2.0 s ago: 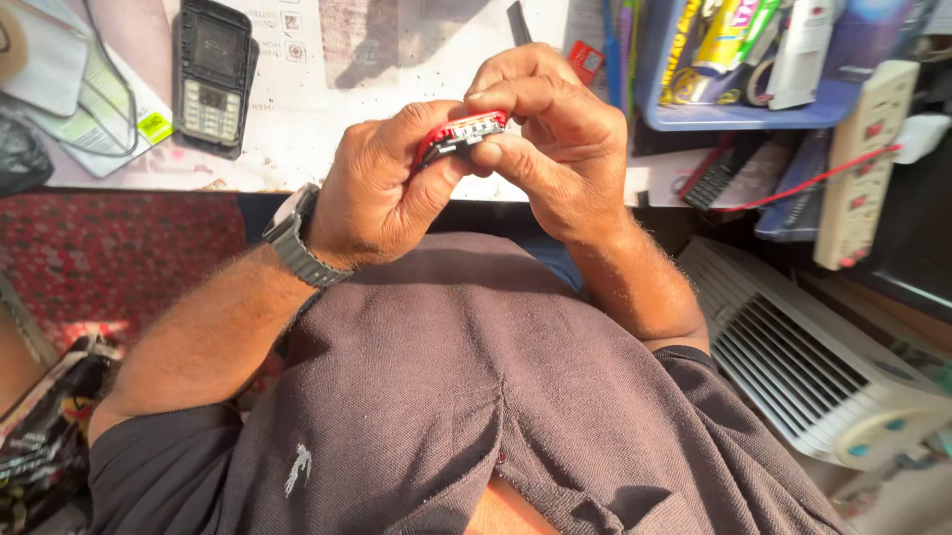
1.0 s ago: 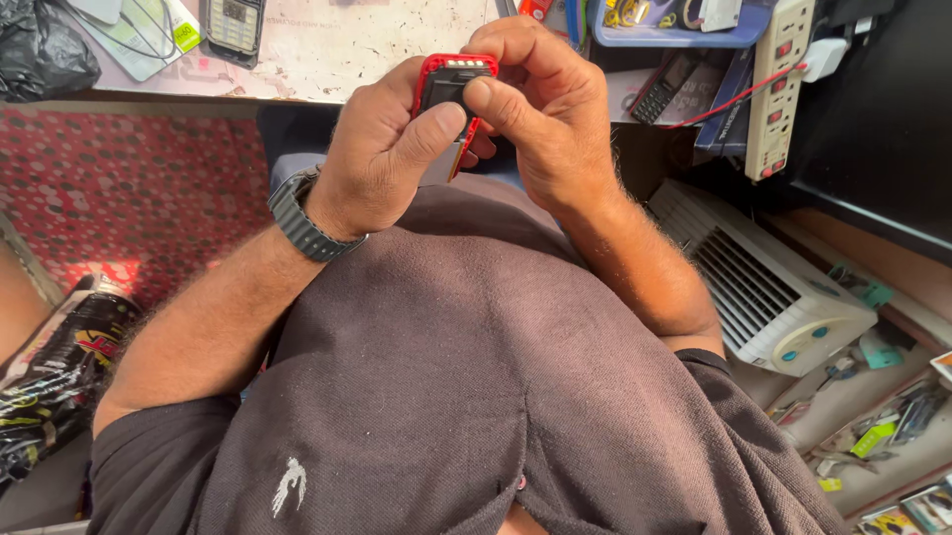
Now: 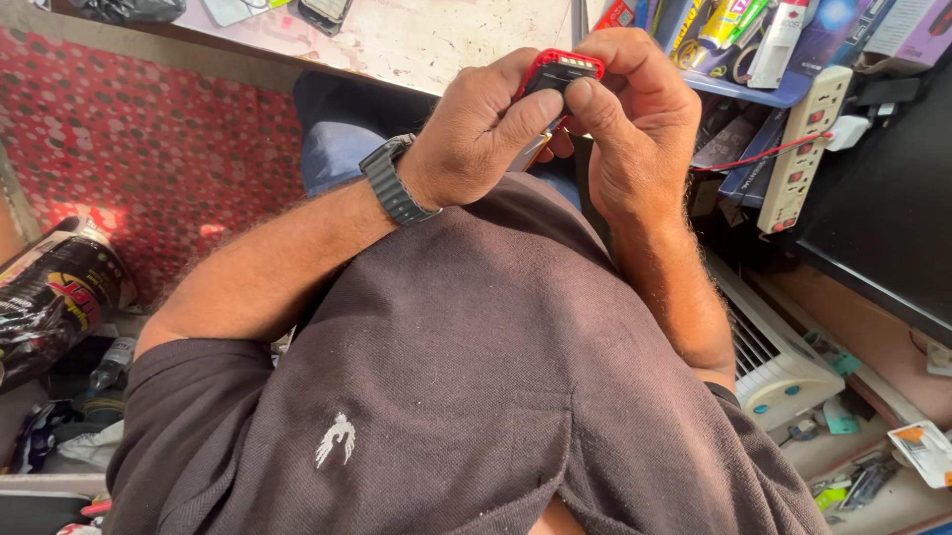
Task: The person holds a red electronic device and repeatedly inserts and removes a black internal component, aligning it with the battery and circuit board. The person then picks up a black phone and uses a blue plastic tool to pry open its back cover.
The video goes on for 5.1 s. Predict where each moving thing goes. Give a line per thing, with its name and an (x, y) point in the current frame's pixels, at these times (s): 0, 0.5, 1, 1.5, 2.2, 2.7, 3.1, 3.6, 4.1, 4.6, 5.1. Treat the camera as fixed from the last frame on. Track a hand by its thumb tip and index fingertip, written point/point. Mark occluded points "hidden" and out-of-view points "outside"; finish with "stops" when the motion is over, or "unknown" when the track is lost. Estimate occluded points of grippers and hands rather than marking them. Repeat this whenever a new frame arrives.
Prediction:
red phone housing: (547, 101) (541, 109) (541, 109) (548, 116) (549, 119) (551, 120) (547, 124) (537, 128) (539, 137) (541, 141) (547, 138)
black plastic internal component: (552, 83) (554, 77) (554, 79) (558, 91) (562, 87) (564, 95) (558, 100) (550, 100) (549, 116) (548, 120) (555, 115)
left hand: (556, 101)/(580, 83) (507, 46)/(578, 68) (540, 90)/(576, 71) (551, 104)/(582, 82) (512, 61)/(580, 86) (544, 98)/(584, 86) (548, 114)/(576, 91) (540, 109)/(572, 95) (537, 128)/(567, 117) (536, 135)/(572, 111) (558, 124)/(571, 111)
right hand: (579, 87)/(580, 68) (589, 65)/(580, 64) (572, 95)/(591, 48) (589, 95)/(604, 62) (597, 82)/(606, 53) (595, 93)/(615, 61) (597, 107)/(615, 66) (588, 117)/(600, 79) (579, 125)/(593, 89) (576, 123)/(590, 87) (578, 113)/(593, 75)

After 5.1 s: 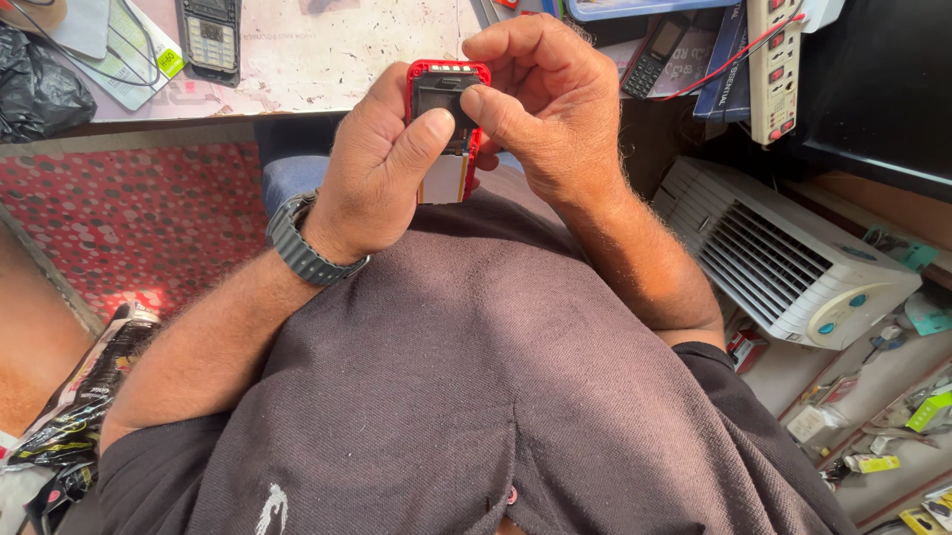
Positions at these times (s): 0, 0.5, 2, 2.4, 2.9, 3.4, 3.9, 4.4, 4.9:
red phone housing: (445, 131) (451, 134) (441, 119) (440, 124) (439, 117) (420, 100) (413, 85) (417, 115) (404, 87)
black plastic internal component: (445, 104) (453, 107) (432, 84) (431, 90) (427, 89) (410, 78) (410, 64) (411, 94) (397, 64)
left hand: (442, 115)/(463, 94) (434, 111)/(453, 92) (407, 75)/(415, 76) (410, 83)/(415, 87) (406, 87)/(413, 88) (389, 68)/(409, 61) (395, 61)/(398, 61) (405, 113)/(411, 77) (379, 62)/(410, 45)
right hand: (471, 94)/(474, 49) (472, 91)/(482, 49) (469, 123)/(460, 46) (463, 123)/(458, 55) (461, 111)/(459, 57) (439, 112)/(440, 50) (434, 87)/(435, 32) (433, 105)/(433, 60) (424, 82)/(427, 35)

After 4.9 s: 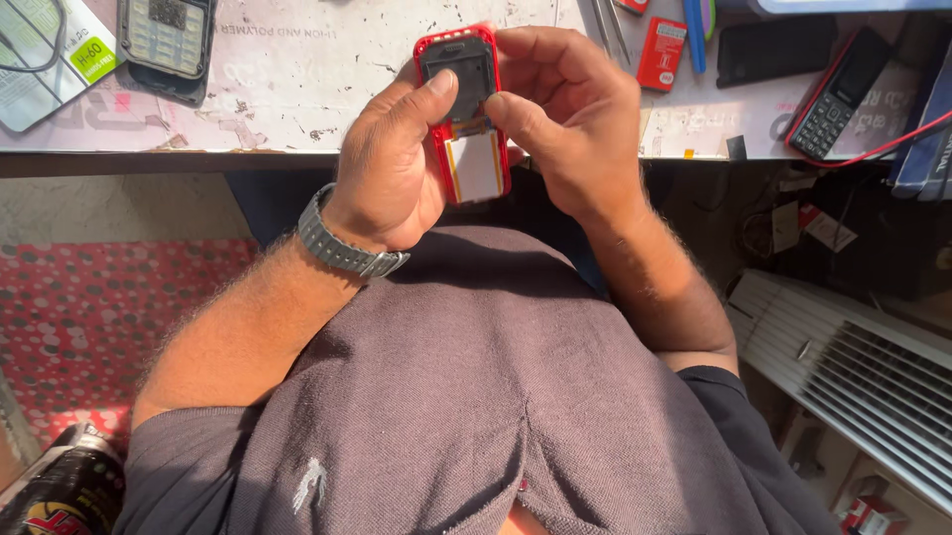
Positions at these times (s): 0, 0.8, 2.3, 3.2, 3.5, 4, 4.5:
red phone housing: (466, 114) (456, 102) (447, 97) (447, 97) (449, 96) (449, 93) (446, 86)
black plastic internal component: (460, 80) (449, 67) (517, 68) (508, 70) (510, 68) (490, 64) (484, 56)
left hand: (436, 71)/(481, 58) (376, 58)/(469, 53) (363, 42)/(464, 32) (376, 45)/(459, 27) (372, 39)/(462, 25) (372, 41)/(466, 27) (396, 38)/(472, 28)
right hand: (496, 107)/(507, 46) (452, 91)/(483, 65) (527, 93)/(531, 102) (531, 90)/(522, 101) (525, 92)/(522, 101) (504, 96)/(509, 98) (510, 68)/(515, 33)

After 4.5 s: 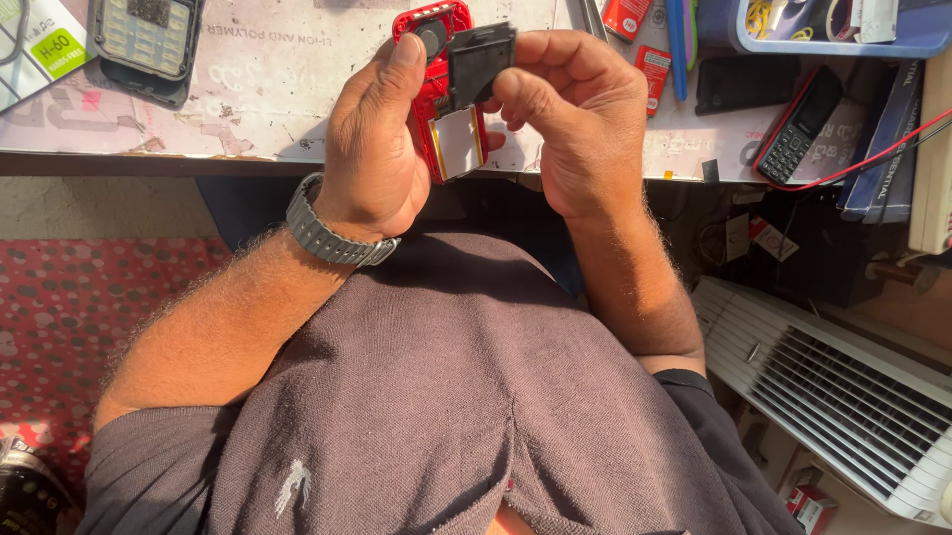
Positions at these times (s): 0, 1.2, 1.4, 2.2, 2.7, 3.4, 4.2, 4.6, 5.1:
red phone housing: (442, 94) (452, 110) (449, 103) stops
black plastic internal component: (479, 65) (474, 87) (512, 70) (503, 90) (495, 87) (523, 78) (526, 79) (527, 79) (521, 86)
left hand: (396, 43)/(469, 37) (395, 64)/(474, 54) (390, 57)/(472, 48) (396, 54)/(475, 65) (393, 52)/(469, 53) (386, 54)/(469, 55) (391, 53)/(471, 51) (392, 54)/(473, 48) (393, 58)/(472, 58)
right hand: (505, 80)/(509, 46) (505, 102)/(524, 72) (537, 86)/(555, 45) (527, 123)/(538, 127) (502, 126)/(515, 130) (525, 116)/(536, 126) (528, 115)/(539, 125) (524, 120)/(539, 127) (522, 126)/(538, 130)

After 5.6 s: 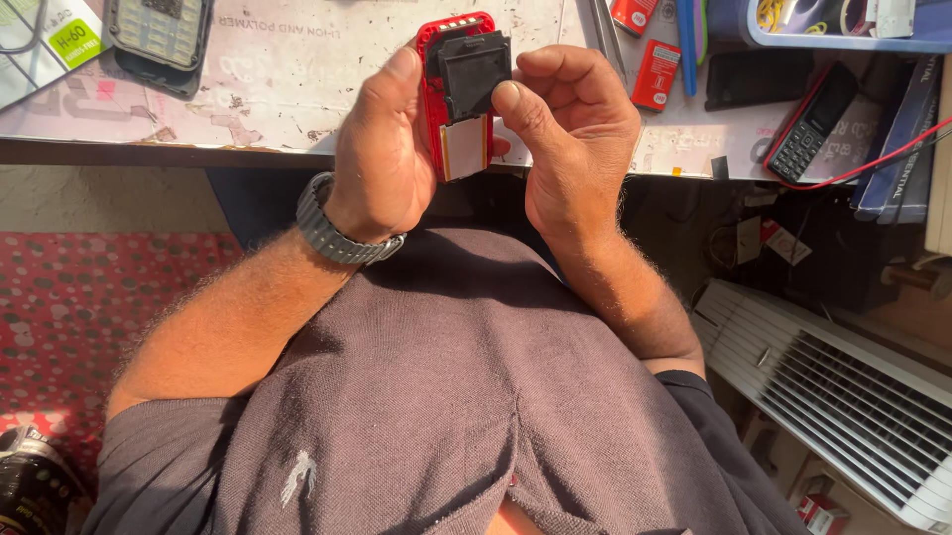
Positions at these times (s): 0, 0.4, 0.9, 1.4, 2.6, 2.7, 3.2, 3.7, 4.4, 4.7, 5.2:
red phone housing: (457, 101) (459, 105) (466, 108) (472, 114) (477, 116) (478, 116) (477, 119) (472, 123) stops
black plastic internal component: (473, 74) (467, 77) (478, 78) (483, 78) (489, 81) (489, 80) (487, 88) (481, 95) stops
left hand: (393, 59)/(478, 45) (409, 78)/(477, 56) (407, 70)/(486, 58) (415, 76)/(494, 72) (416, 70)/(495, 79) (415, 69)/(493, 78) (425, 82)/(499, 79) (427, 92)/(496, 73) (430, 102)/(488, 78) (432, 111)/(485, 59) (446, 120)/(477, 41)
right hand: (507, 97)/(529, 66) (496, 99)/(514, 71) (507, 96)/(524, 66) (513, 97)/(531, 66) (520, 98)/(538, 67) (522, 96)/(537, 68) (516, 101)/(533, 74) (509, 109)/(526, 83) (509, 115)/(525, 89) (507, 115)/(520, 88) (503, 113)/(516, 87)

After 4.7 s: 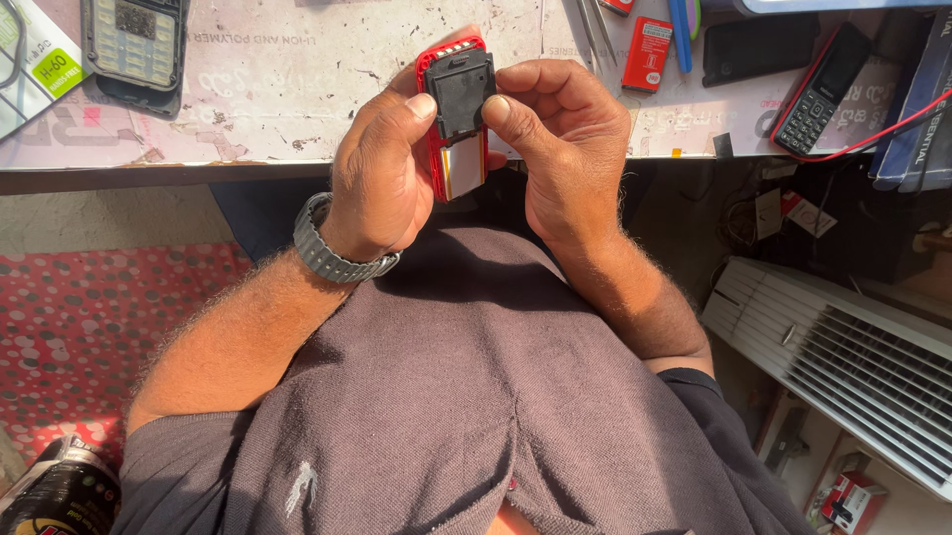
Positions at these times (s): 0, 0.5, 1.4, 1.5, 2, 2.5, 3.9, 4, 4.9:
red phone housing: (454, 120) (454, 119) (465, 118) (465, 119) (470, 119) (470, 130) (465, 146) (467, 143) (495, 133)
black plastic internal component: (461, 94) (460, 92) (469, 96) (470, 96) (471, 96) (470, 104) (462, 120) (466, 117) (499, 105)
left hand: (414, 109)/(467, 51) (428, 118)/(456, 33) (460, 111)/(472, 53) (462, 111)/(474, 54) (464, 113)/(482, 56) (458, 113)/(486, 79) (453, 130)/(460, 90) (457, 128)/(464, 91) (477, 111)/(505, 80)
right hand: (492, 108)/(505, 79) (488, 106)/(501, 77) (492, 99)/(510, 92) (494, 97)/(512, 87) (484, 98)/(507, 84) (482, 103)/(520, 67) (485, 149)/(512, 100) (486, 146)/(513, 99) (520, 108)/(541, 75)

